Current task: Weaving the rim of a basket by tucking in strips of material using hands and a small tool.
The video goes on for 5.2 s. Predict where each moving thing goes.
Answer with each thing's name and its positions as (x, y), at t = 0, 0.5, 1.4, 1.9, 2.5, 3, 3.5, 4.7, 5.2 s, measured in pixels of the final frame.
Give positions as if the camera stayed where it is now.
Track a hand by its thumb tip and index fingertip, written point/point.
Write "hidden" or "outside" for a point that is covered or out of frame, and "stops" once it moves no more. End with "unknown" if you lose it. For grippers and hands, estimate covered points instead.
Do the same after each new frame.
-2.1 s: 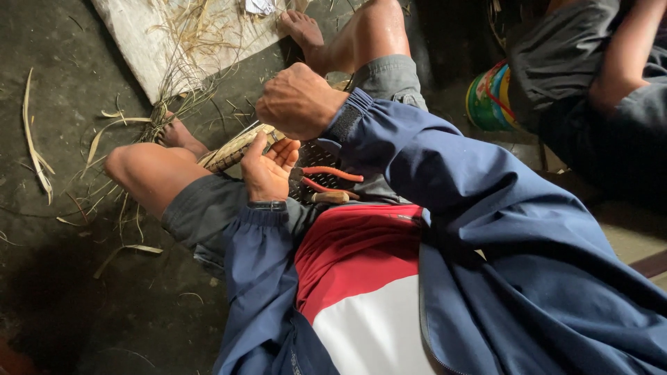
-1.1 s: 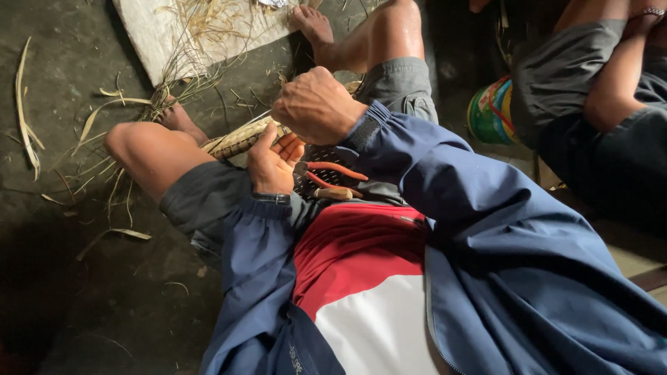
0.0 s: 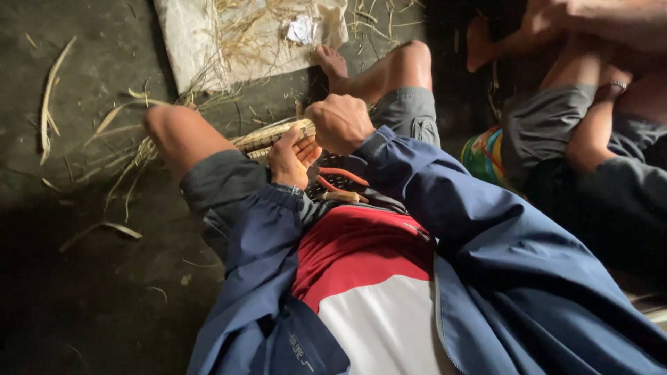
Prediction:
round woven bamboo basket: (276, 134) (275, 136) (272, 134) (297, 127) stops
small purple and white tool: hidden hidden hidden hidden (313, 133) (305, 122) (273, 89) hidden hidden
left hand: (295, 125)/(299, 133) (295, 125)/(302, 132) (295, 129)/(306, 136) (293, 128)/(303, 137) (291, 126)/(298, 134) (292, 133)/(299, 130) (298, 122)/(303, 127) (297, 105)/(300, 98) (333, 105)/(326, 104)
right hand: (322, 130)/(322, 130) (321, 123)/(319, 124) (319, 126)/(322, 128) (303, 145)/(302, 131) (311, 148)/(316, 141) (302, 134)/(292, 121) (282, 101)/(283, 98) (365, 170)/(366, 170) (355, 173)/(358, 157)

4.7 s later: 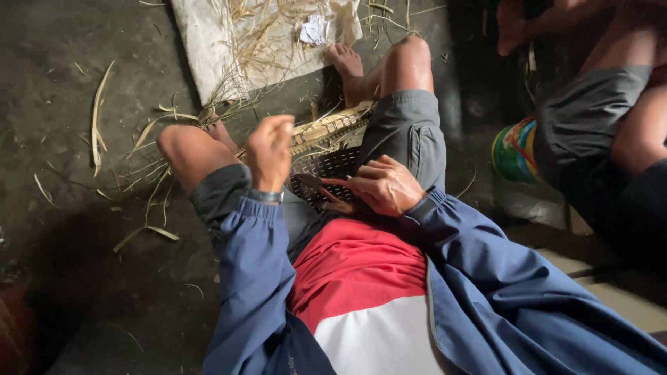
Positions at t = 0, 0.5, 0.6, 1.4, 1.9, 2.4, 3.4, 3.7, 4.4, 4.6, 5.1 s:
round woven bamboo basket: (315, 134) (315, 134) (315, 134) (315, 134) (315, 134) (315, 134) (315, 134) (315, 134) (297, 143) stops
long thin binding strip: hidden (341, 95) (334, 84) (390, 88) (312, 146) (310, 133) (306, 151) (290, 117) (281, 120) stops
left hand: (286, 124)/(289, 116) (325, 119)/(321, 118) (325, 119)/(319, 115) (309, 143)/(311, 148) (295, 168)/(297, 173) (291, 174)/(295, 179) (290, 187)/(293, 188) (275, 194)/(281, 198) stops
right hand: (351, 190)/(355, 188) (343, 192)/(348, 174) (346, 163)/(344, 146) (484, 13)/(463, 20) (449, 23)/(435, 23) (341, 139)/(334, 135) (382, 65)/(371, 59) (304, 120)/(309, 122) (301, 126)/(306, 128) stops

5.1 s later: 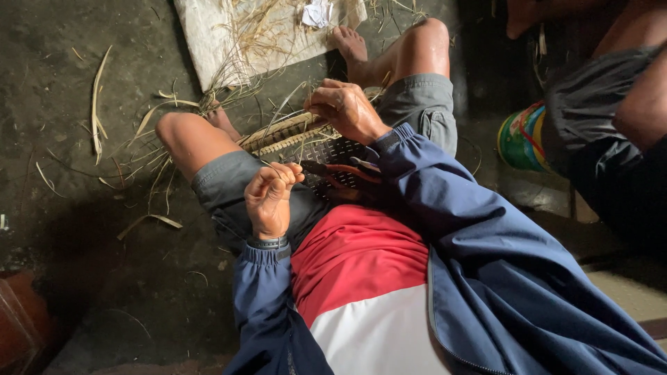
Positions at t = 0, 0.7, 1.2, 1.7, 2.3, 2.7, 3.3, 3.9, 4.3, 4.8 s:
round woven bamboo basket: (300, 128) (298, 133) (304, 128) (315, 133) (323, 105) (337, 94) (326, 110) (316, 106) (317, 107) (326, 109)
long thin binding strip: (287, 103) (292, 118) (301, 113) (306, 134) (304, 120) (303, 111) (305, 119) stops
left hand: (278, 181)/(285, 186) (290, 187)/(289, 175) (313, 146)/(299, 122) (305, 130)/(305, 116) (281, 106)/(284, 88) (293, 110)/(291, 92) (296, 113)/(295, 98) (296, 113)/(294, 102) (298, 114)/(294, 108) (295, 116)/(293, 108)
right hand: (307, 109)/(312, 110) (310, 121)/(316, 121) (312, 123)/(317, 123) (311, 122)/(313, 120) (321, 118)/(318, 116) (300, 112)/(305, 109) (317, 120)/(318, 119) (304, 112)/(306, 118) (306, 124)/(302, 121) (317, 131)/(323, 134)

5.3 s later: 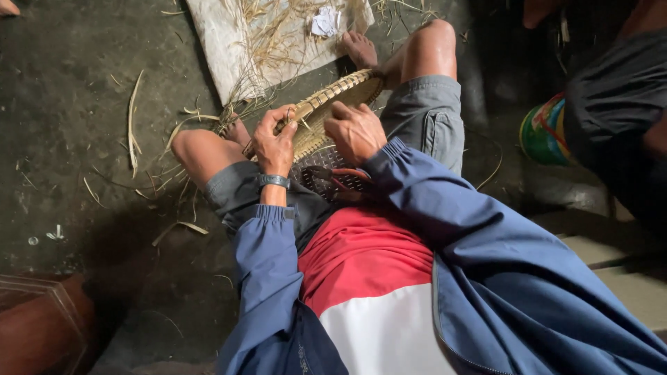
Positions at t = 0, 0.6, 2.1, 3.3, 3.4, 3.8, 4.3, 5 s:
round woven bamboo basket: (315, 118) (315, 121) (314, 129) (309, 133) (309, 133) (309, 133) (309, 134) (301, 136)
long thin binding strip: (305, 123) (311, 151) (316, 139) (343, 151) (342, 151) (344, 156) (340, 145) (355, 150)
left hand: (293, 125)/(292, 117) (297, 130)/(297, 123) (313, 138)/(305, 139) (312, 139)/(306, 141) (312, 139)/(306, 141) (311, 141)/(304, 141) (309, 141)/(305, 135) (312, 147)/(312, 142)
right hand: (328, 132)/(335, 136) (322, 181)/(334, 181) (306, 89)/(313, 90) (307, 110)/(311, 110) (307, 110)/(312, 110) (307, 114)/(308, 114) (304, 118)/(310, 122) (312, 125)/(318, 124)

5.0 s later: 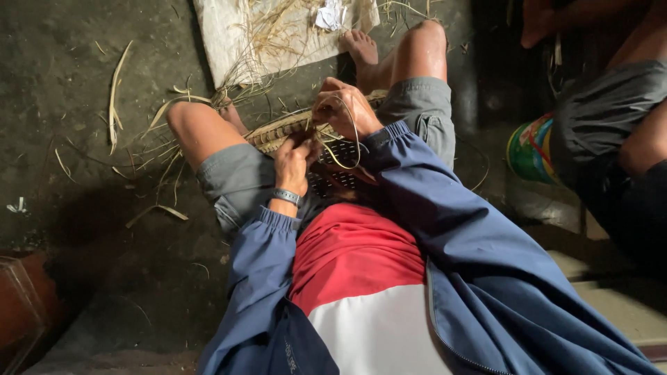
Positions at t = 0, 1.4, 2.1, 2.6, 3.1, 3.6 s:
long thin binding strip: (355, 146) (332, 123) (313, 125) (316, 143) (307, 175) (223, 163)
left hand: (311, 138)/(312, 133) (307, 137)/(308, 138) (309, 137)/(312, 145) (319, 163)/(316, 174) (303, 222)/(309, 228) (243, 165)/(246, 148)
right hand: (315, 116)/(320, 115) (311, 108)/(319, 105) (314, 102)/(318, 102) (312, 101)/(318, 100) (313, 101)/(314, 97) (321, 108)/(317, 101)

